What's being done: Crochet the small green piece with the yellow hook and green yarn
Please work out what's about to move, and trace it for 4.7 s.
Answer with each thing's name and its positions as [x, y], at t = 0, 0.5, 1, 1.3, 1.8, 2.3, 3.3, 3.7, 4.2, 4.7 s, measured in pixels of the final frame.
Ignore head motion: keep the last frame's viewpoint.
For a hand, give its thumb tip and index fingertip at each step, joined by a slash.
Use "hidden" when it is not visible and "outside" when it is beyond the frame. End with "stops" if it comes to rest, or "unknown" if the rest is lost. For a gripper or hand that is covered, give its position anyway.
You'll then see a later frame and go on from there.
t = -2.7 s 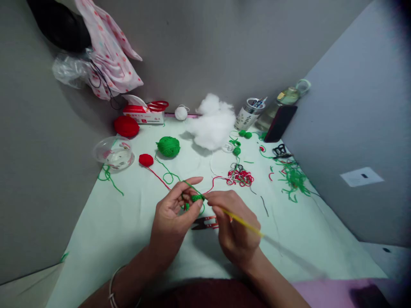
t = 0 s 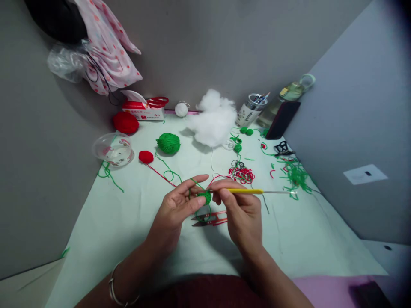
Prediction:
yellow-handled crochet hook: [245, 192] [248, 208] [244, 196] [248, 207] [244, 180] [221, 238] [244, 192] [252, 188] [262, 198] [259, 206]
small green crochet piece: [205, 197] [197, 195] [205, 197] [205, 196] [205, 196] [201, 197] [207, 199] [201, 198] stops
right hand: [221, 186]/[211, 189] [217, 199]/[204, 197] [218, 190]/[209, 193] [220, 194]/[211, 190] [227, 179]/[218, 186] [212, 205]/[199, 201] [222, 187]/[213, 190] [227, 188]/[216, 191] [231, 194]/[219, 195] [227, 195]/[216, 191]

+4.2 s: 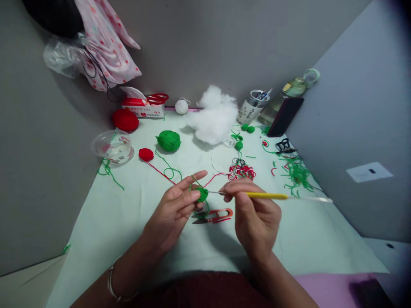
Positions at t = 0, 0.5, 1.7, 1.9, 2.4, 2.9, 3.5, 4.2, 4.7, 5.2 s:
yellow-handled crochet hook: [263, 196] [260, 204] [261, 187] [261, 191] [233, 238] [252, 192] [252, 191] [228, 233] [233, 220] [252, 186]
left hand: [206, 190]/[208, 175] [205, 187]/[208, 176] [207, 194]/[205, 176] [206, 194]/[205, 175] [211, 196]/[205, 174] [211, 193]/[209, 175] [210, 194]/[210, 177] [213, 196]/[209, 177] [211, 193]/[211, 176] [209, 193]/[208, 178]
right hand: [231, 192]/[219, 192] [227, 193]/[216, 189] [238, 187]/[227, 189] [234, 190]/[223, 193] [216, 204]/[204, 200] [221, 190]/[210, 189] [225, 187]/[215, 188] [215, 203]/[203, 198] [214, 197]/[204, 192] [227, 185]/[218, 186]

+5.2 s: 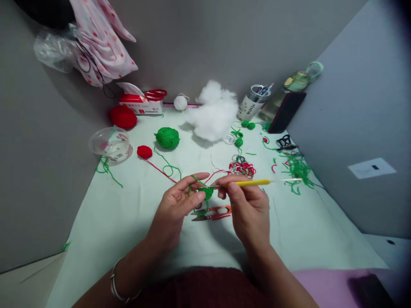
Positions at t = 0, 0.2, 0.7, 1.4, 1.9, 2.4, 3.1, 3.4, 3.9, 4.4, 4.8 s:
yellow-handled crochet hook: [252, 183] [251, 181] [258, 201] [248, 190] [252, 182] [261, 201] [247, 188] [236, 217] [248, 178] [249, 210] [253, 179]
small green crochet piece: [207, 192] [203, 193] [201, 191] [204, 192] [203, 194] [204, 193] [207, 194] [206, 200] [207, 192] [198, 192] [205, 194]
right hand: [225, 182]/[217, 184] [228, 182]/[218, 185] [224, 193]/[213, 191] [224, 186]/[215, 189] [229, 184]/[218, 188] [228, 192]/[216, 190] [223, 185]/[213, 187] [216, 193]/[207, 187] [228, 179]/[219, 182] [221, 200]/[210, 197] [232, 180]/[223, 185]

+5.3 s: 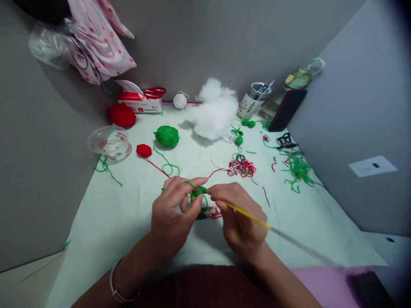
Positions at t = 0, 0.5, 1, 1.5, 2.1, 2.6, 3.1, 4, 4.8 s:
yellow-handled crochet hook: [248, 215] [271, 199] [254, 185] [249, 175] [234, 230] [247, 183] [242, 175] [240, 174] [229, 173]
small green crochet piece: [198, 192] [202, 191] [205, 192] [205, 193] [199, 193] [205, 190] [204, 189] [204, 186] [213, 174]
left hand: [200, 194]/[208, 181] [207, 188]/[204, 168] [207, 194]/[205, 170] [207, 193]/[201, 165] [208, 196]/[199, 167] [208, 189]/[205, 167] [208, 195]/[202, 166] [206, 190]/[204, 169] [196, 181]/[207, 171]
right hand: [217, 200]/[206, 198] [237, 191]/[227, 189] [226, 184]/[216, 185] [231, 177]/[221, 184] [212, 200]/[199, 198] [225, 181]/[216, 181] [226, 174]/[217, 178] [224, 171]/[215, 175] [219, 169]/[215, 173]

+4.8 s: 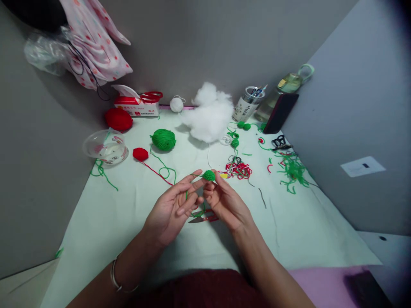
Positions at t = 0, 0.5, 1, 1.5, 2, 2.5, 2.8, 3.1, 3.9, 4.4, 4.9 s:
yellow-handled crochet hook: [224, 175] [231, 179] [242, 184] [241, 187] [238, 176] [232, 206] [247, 187] [251, 190] [237, 189] [243, 180] [246, 207]
small green crochet piece: [209, 176] [218, 179] [203, 197] [202, 196] [196, 201] [196, 192] [198, 192] [197, 191] [202, 198] [198, 195] [193, 193]
left hand: [192, 184]/[202, 173] [208, 192]/[201, 166] [205, 190]/[205, 175] [209, 194]/[196, 166] [206, 204]/[204, 170] [204, 191]/[196, 169] [201, 188]/[195, 166] [202, 189]/[203, 173] [205, 194]/[204, 171] [201, 195]/[199, 172] [199, 194]/[198, 176]
right hand: [215, 172]/[211, 175] [210, 173]/[211, 174] [222, 182]/[213, 183] [218, 186]/[210, 186] [226, 178]/[218, 186] [207, 195]/[199, 189] [220, 187]/[210, 186] [220, 186]/[212, 185] [215, 187]/[208, 189] [224, 181]/[215, 187] [219, 197]/[206, 198]

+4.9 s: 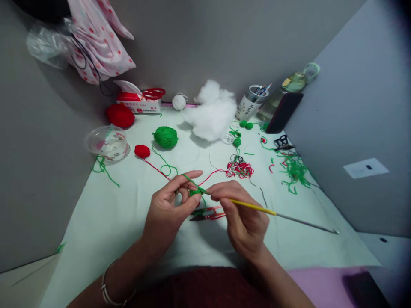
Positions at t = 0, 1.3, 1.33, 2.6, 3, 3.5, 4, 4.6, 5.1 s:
yellow-handled crochet hook: [252, 206] [243, 194] [244, 193] [248, 182] [248, 177] [246, 184] [251, 190] [254, 188] [241, 195]
small green crochet piece: [196, 192] [202, 193] [202, 193] [198, 193] [198, 197] [203, 193] [201, 196] [199, 197] [204, 198]
left hand: [202, 193]/[202, 175] [206, 190]/[205, 170] [206, 190]/[205, 170] [210, 192]/[209, 169] [208, 197]/[214, 181] [208, 192]/[211, 176] [208, 193]/[212, 185] [203, 190]/[202, 190] [213, 195]/[208, 173]
right hand: [224, 196]/[211, 196] [215, 186]/[208, 187] [215, 186]/[207, 187] [230, 180]/[222, 183] [233, 178]/[226, 185] [225, 183]/[216, 184] [227, 182]/[219, 183] [228, 185]/[220, 186] [215, 193]/[210, 193]

